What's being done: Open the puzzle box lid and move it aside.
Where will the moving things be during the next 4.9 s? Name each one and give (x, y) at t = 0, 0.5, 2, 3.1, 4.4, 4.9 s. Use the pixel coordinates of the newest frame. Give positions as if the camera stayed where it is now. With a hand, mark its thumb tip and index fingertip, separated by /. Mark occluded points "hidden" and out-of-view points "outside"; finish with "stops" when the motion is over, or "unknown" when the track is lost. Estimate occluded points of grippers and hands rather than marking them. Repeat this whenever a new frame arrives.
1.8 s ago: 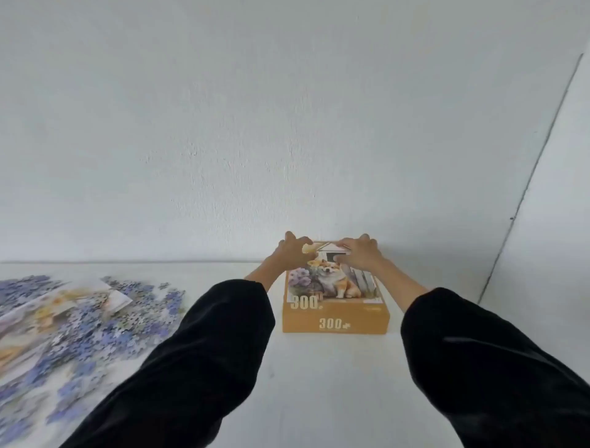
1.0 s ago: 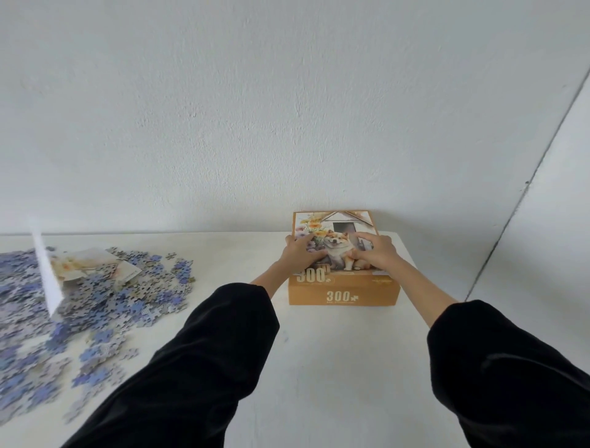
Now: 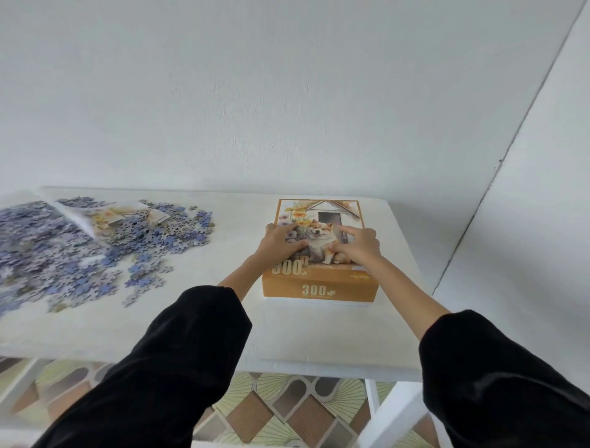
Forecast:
orange puzzle box lid with dog picture: (320, 248) (316, 254) (371, 196) (362, 220) (362, 211) (362, 211)
white puzzle box bottom: hidden (312, 278) (302, 259) (302, 259) (302, 259) (289, 267)
left hand: (308, 241)/(294, 222) (299, 245)/(287, 228) (349, 182)/(340, 167) (355, 207)/(345, 195) (309, 201)/(301, 192) (260, 256)/(253, 239)
right hand: (328, 243)/(335, 225) (323, 250)/(331, 241) (381, 186)/(381, 178) (378, 208)/(384, 200) (322, 209)/(318, 199) (312, 249)/(308, 232)

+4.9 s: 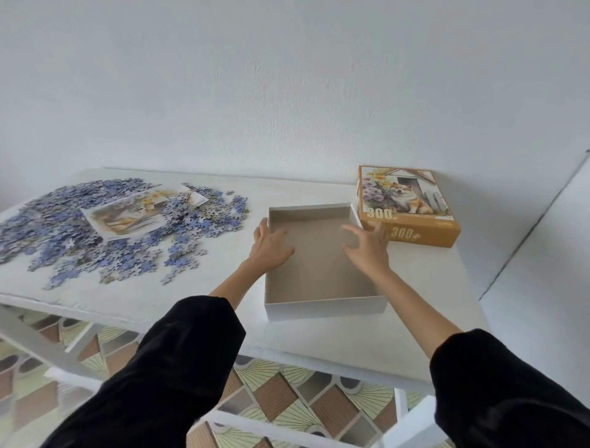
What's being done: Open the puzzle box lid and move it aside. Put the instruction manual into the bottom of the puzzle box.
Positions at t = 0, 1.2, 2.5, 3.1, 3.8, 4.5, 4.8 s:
white puzzle box bottom: (320, 260) (309, 190) (315, 195) stops
instruction sheet with dog picture: (138, 211) (138, 211) (138, 211) (138, 211) (126, 212) (89, 180) (76, 172)
left hand: (291, 246)/(285, 228) (286, 179)/(292, 172) (288, 173)/(291, 164) (195, 161)/(200, 155) (144, 202)/(150, 194) (98, 169)/(107, 155) (80, 165)/(93, 157)
right hand: (346, 243)/(343, 225) (326, 189)/(328, 181) (318, 184)/(319, 174) (234, 179)/(235, 168) (151, 218)/(167, 206) (130, 205)/(149, 191) (113, 193)/(131, 169)

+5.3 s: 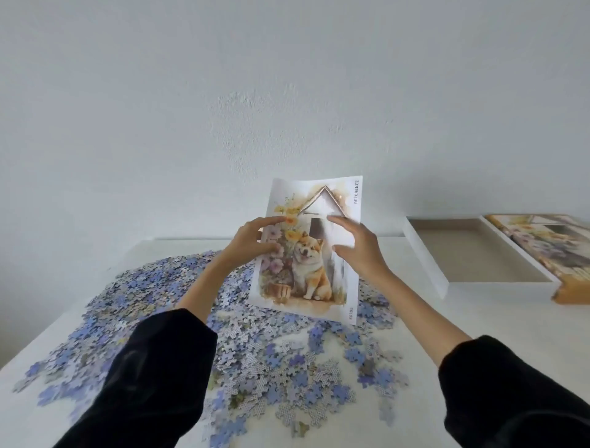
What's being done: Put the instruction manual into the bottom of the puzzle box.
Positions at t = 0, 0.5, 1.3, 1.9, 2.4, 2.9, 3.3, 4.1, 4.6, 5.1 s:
instruction sheet with dog picture: (308, 251) (472, 221) (472, 253) (472, 256) (471, 257) (464, 261) (470, 260) (475, 255) (472, 255) (471, 257)
left hand: (280, 248)/(288, 217) (427, 226)/(420, 201) (441, 260)/(420, 257) (460, 258)/(433, 241) (454, 252)/(437, 239) (448, 244)/(436, 231) (455, 256)/(436, 240) (471, 276)/(441, 264) (465, 270)/(441, 250) (458, 252)/(432, 240)
right hand: (336, 247)/(328, 217) (487, 218)/(482, 189) (491, 256)/(475, 233) (471, 256)/(467, 247) (469, 251)/(462, 231) (459, 243)/(457, 231) (461, 251)/(458, 236) (490, 278)/(480, 262) (477, 274)/(476, 261) (466, 257)/(466, 248)

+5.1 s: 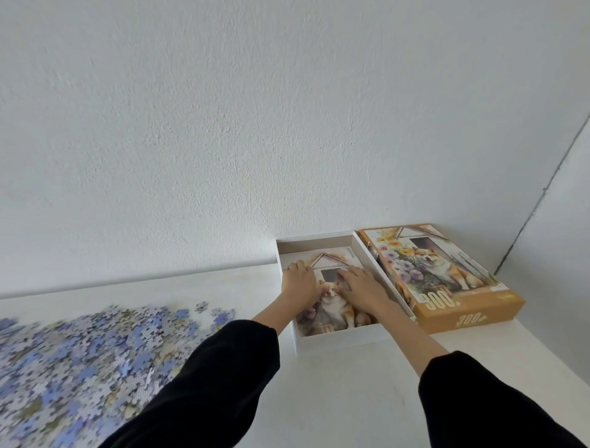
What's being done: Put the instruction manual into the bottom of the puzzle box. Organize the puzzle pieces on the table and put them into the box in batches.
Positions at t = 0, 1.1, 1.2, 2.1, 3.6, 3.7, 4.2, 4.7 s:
instruction sheet with dog picture: (332, 291) (312, 298) stops
pile of blue and grey puzzle pieces: (88, 374) (88, 374) (88, 374) (59, 422) (68, 419) (66, 420) (72, 425) (70, 421)
left hand: (326, 280)/(304, 265) outside outside outside outside outside outside (0, 367)/(15, 346)
right hand: (335, 284)/(338, 272) (76, 369)/(113, 333) (69, 385)/(108, 349) outside/(64, 383) (141, 376)/(158, 351) (139, 367)/(151, 346) (162, 342)/(165, 330) (177, 306)/(190, 291)

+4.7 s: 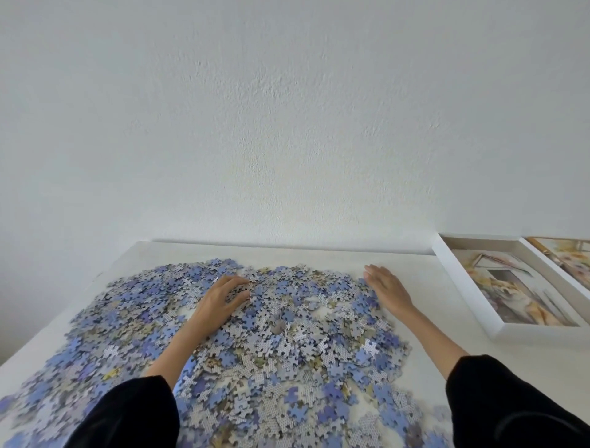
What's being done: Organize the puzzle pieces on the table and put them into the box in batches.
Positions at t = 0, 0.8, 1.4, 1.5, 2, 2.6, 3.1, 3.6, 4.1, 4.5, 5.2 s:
pile of blue and grey puzzle pieces: (244, 351) (240, 355) (241, 353) (248, 352) (238, 348) (247, 341) (250, 341) (262, 337) (263, 337) (259, 336) (257, 333)
left hand: (247, 292)/(248, 280) (246, 290)/(248, 280) (92, 304)/(95, 297) (107, 301)/(109, 292) (105, 282)/(126, 288) (151, 258)/(160, 258) (163, 251)/(175, 249) (202, 251)/(213, 256) (223, 247)/(233, 247) (240, 254)/(251, 265) (259, 255)/(267, 265)
right hand: (364, 275)/(365, 265) (319, 279)/(312, 272) (318, 282)/(312, 278) stops

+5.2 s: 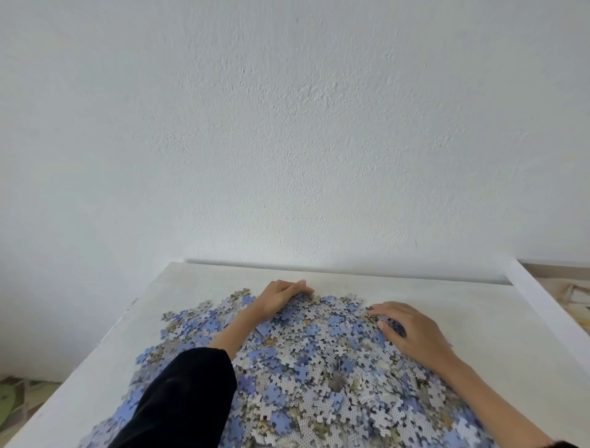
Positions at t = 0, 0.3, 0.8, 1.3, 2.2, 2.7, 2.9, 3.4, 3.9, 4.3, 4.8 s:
pile of blue and grey puzzle pieces: (304, 374) (310, 378) (304, 386) (305, 421) (267, 409) (271, 422) (277, 422) (276, 445) (282, 446) outside (299, 437)
left hand: (306, 285)/(313, 294) (234, 274)/(242, 280) (190, 299)/(199, 303) (272, 324)/(279, 315) (375, 384)/(372, 352) (375, 384)/(372, 354) (374, 384)/(371, 353) (374, 383)/(371, 352) (372, 378)/(373, 355) (198, 373)/(214, 355) (64, 447)/(68, 420)
right hand: (377, 322)/(367, 311) (377, 322)/(368, 310) (377, 323)/(367, 313) (443, 342)/(429, 337) outside/(513, 445) (517, 431)/(521, 401) (475, 418)/(475, 392) outside outside outside/(401, 392) (371, 446)/(381, 387)

